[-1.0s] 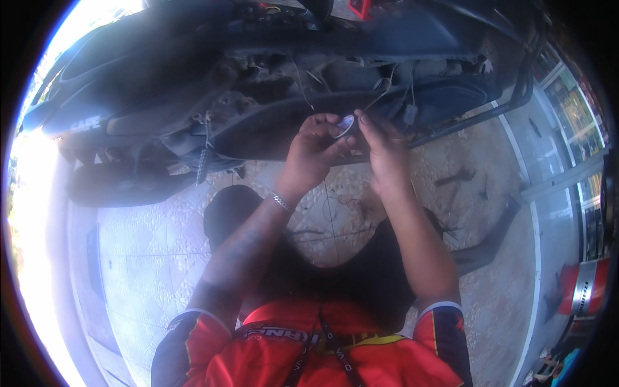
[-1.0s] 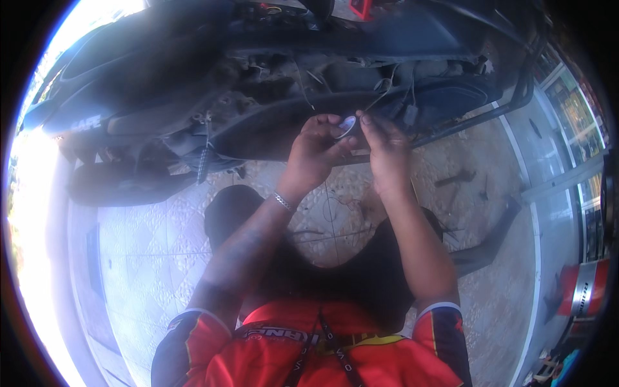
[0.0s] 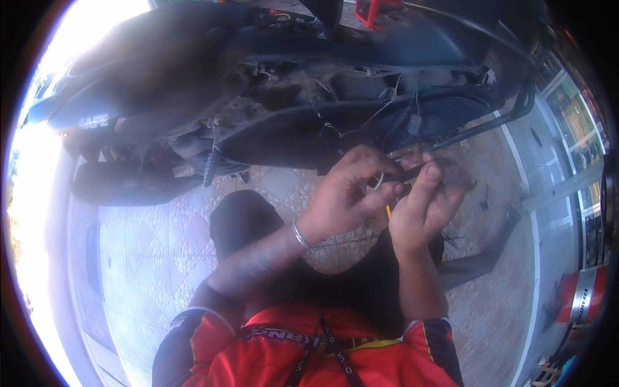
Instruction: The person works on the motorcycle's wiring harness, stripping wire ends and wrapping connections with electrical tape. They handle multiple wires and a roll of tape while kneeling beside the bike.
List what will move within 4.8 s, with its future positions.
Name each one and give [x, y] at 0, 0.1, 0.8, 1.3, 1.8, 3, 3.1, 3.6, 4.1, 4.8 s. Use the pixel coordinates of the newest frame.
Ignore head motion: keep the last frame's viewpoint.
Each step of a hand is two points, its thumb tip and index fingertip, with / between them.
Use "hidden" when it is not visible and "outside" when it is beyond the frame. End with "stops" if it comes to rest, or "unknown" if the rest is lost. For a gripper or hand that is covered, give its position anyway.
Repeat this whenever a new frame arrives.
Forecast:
roll of black electrical tape: [375, 180] [376, 182] [430, 218] [426, 233] hidden hidden hidden hidden hidden hidden
thin spliced harness wires: [331, 128] [331, 128] [331, 128] [331, 128] [331, 128] [322, 113] [323, 114] [319, 112] [320, 111] [334, 113]
left hand: [392, 190]/[390, 173] [392, 185]/[391, 174] [391, 194]/[387, 194] [410, 238]/[411, 211] [393, 208]/[373, 171] [342, 136]/[315, 122] [344, 137]/[328, 123] [343, 131]/[330, 120] [337, 126]/[322, 118] [342, 123]/[341, 125]
right hand: [425, 160]/[423, 154] [432, 141]/[425, 139] [413, 214]/[423, 209] [432, 248]/[444, 249] [435, 252]/[438, 255] [333, 122]/[334, 115] [335, 120]/[336, 113] [324, 120]/[330, 112] [328, 116]/[332, 111] [340, 116]/[343, 114]

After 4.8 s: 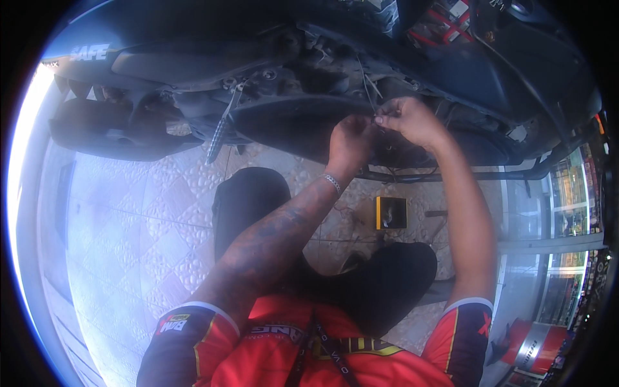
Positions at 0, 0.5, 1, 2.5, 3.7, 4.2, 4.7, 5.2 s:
right hand: [377, 119]/[379, 117] [378, 120]/[380, 113] [379, 121]/[383, 114] [406, 121]/[409, 110] [380, 119]/[385, 117] [375, 113]/[378, 114] [385, 111]/[375, 117] [380, 115]/[380, 114]

